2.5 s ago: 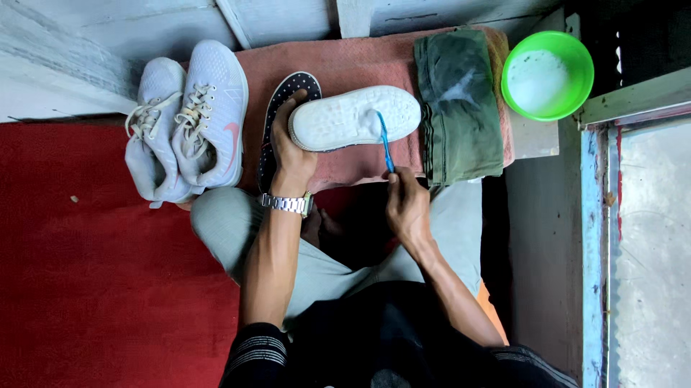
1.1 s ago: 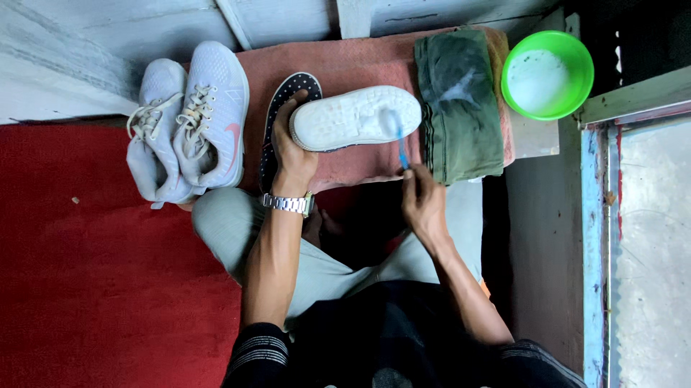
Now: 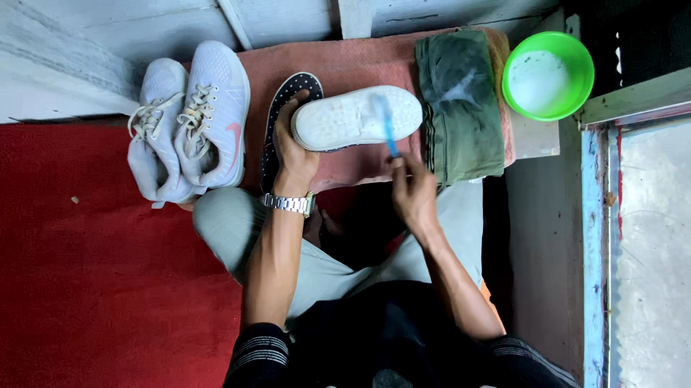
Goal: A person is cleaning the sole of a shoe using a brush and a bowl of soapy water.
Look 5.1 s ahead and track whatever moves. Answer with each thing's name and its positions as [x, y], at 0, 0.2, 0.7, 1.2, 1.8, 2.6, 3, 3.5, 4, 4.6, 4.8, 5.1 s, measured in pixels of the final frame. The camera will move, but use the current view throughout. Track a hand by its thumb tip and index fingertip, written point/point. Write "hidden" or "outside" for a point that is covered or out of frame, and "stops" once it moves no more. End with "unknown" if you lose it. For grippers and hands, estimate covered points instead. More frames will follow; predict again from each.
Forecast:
blue toothbrush: [390, 131] [405, 130] [400, 129] [382, 140] [413, 133] [419, 136] [413, 139] [420, 129] [398, 126] [404, 119] [373, 130] [375, 132]
left hand: [308, 115]/[295, 97] [306, 116]/[295, 98] [298, 104]/[302, 92] [311, 119]/[297, 100] [302, 114]/[293, 97] [302, 113]/[298, 100] [296, 110]/[295, 95] [291, 109]/[295, 95] [286, 110]/[295, 97] [299, 115]/[294, 102] [294, 110]/[300, 100] [289, 106]/[301, 95]
right hand: [399, 160]/[390, 159] [412, 155]/[400, 155] [406, 159]/[394, 160] [394, 168]/[385, 171] [419, 160]/[406, 164] [422, 164]/[410, 166] [417, 167]/[408, 173] [425, 154]/[410, 159] [410, 152]/[396, 155] [410, 149]/[397, 152] [389, 155]/[380, 158] [387, 163]/[377, 163]

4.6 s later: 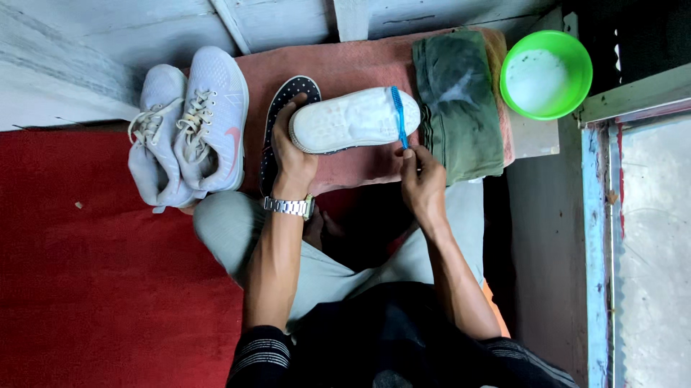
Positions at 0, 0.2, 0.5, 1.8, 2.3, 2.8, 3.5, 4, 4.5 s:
blue toothbrush: [401, 122] [370, 132] [373, 134] [368, 147] [387, 145] [400, 144] [402, 139] [419, 135] [394, 145]
left hand: [296, 119]/[291, 106] [292, 114]/[297, 104] [287, 110]/[298, 99] [292, 116]/[291, 102] [310, 125]/[293, 108] [309, 124]/[292, 107] [307, 125]/[291, 107] [307, 123]/[291, 104] [306, 117]/[295, 101]
right hand: [407, 152]/[394, 155] [387, 158]/[378, 161] [384, 166]/[374, 166] [382, 178]/[372, 172] [397, 176]/[390, 171] [412, 173]/[403, 173] [413, 166]/[404, 167] [422, 162]/[412, 165] [407, 173]/[401, 174]

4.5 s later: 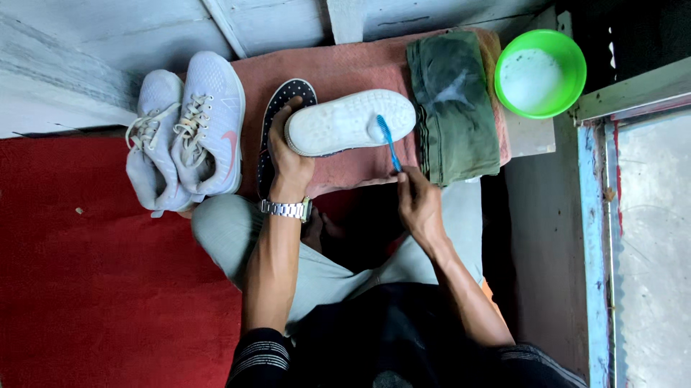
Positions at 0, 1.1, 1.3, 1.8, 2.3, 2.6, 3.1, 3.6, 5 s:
blue toothbrush: [390, 145] [393, 141] [397, 136] [384, 143] [406, 131] [404, 131] [412, 126] [386, 125] [331, 144]
left hand: [301, 119]/[290, 104] [292, 116]/[292, 103] [291, 115]/[293, 104] [286, 113]/[294, 102] stops
right hand: [403, 173]/[397, 174] [405, 168]/[396, 169] [402, 165]/[393, 167] [397, 165]/[390, 168] [412, 160]/[400, 163] [413, 162]/[401, 164] [419, 154]/[405, 160] [392, 157]/[382, 160] [351, 175]/[341, 172]

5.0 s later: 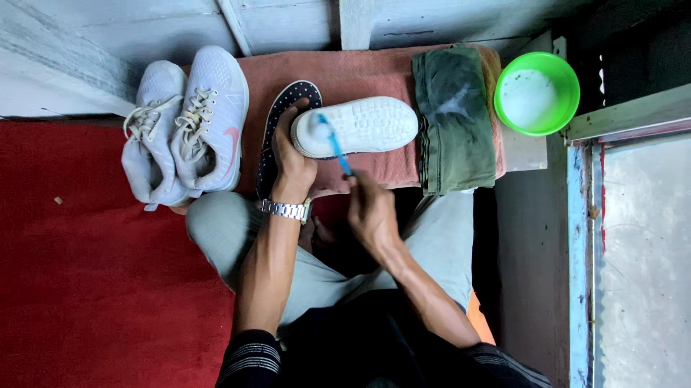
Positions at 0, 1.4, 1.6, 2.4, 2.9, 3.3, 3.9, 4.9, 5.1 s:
blue toothbrush: [337, 149] [329, 153] [362, 144] [354, 146] [332, 154] [329, 157] [349, 150] [352, 155] [365, 149]
right hand: [354, 180]/[344, 176] [350, 183]/[341, 179] [370, 176]/[361, 173] [365, 184]/[357, 179] [348, 189]/[341, 185] [344, 190]/[337, 188] [360, 188]/[352, 184] [368, 186]/[363, 182] [375, 184]/[370, 180]

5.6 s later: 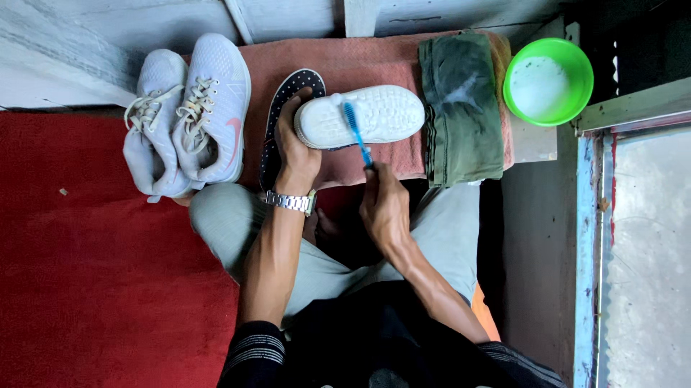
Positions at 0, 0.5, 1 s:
blue toothbrush: [358, 138] [352, 139] [381, 137]
right hand: [367, 174]/[366, 169] [361, 176]/[360, 171] [387, 172]/[385, 169]

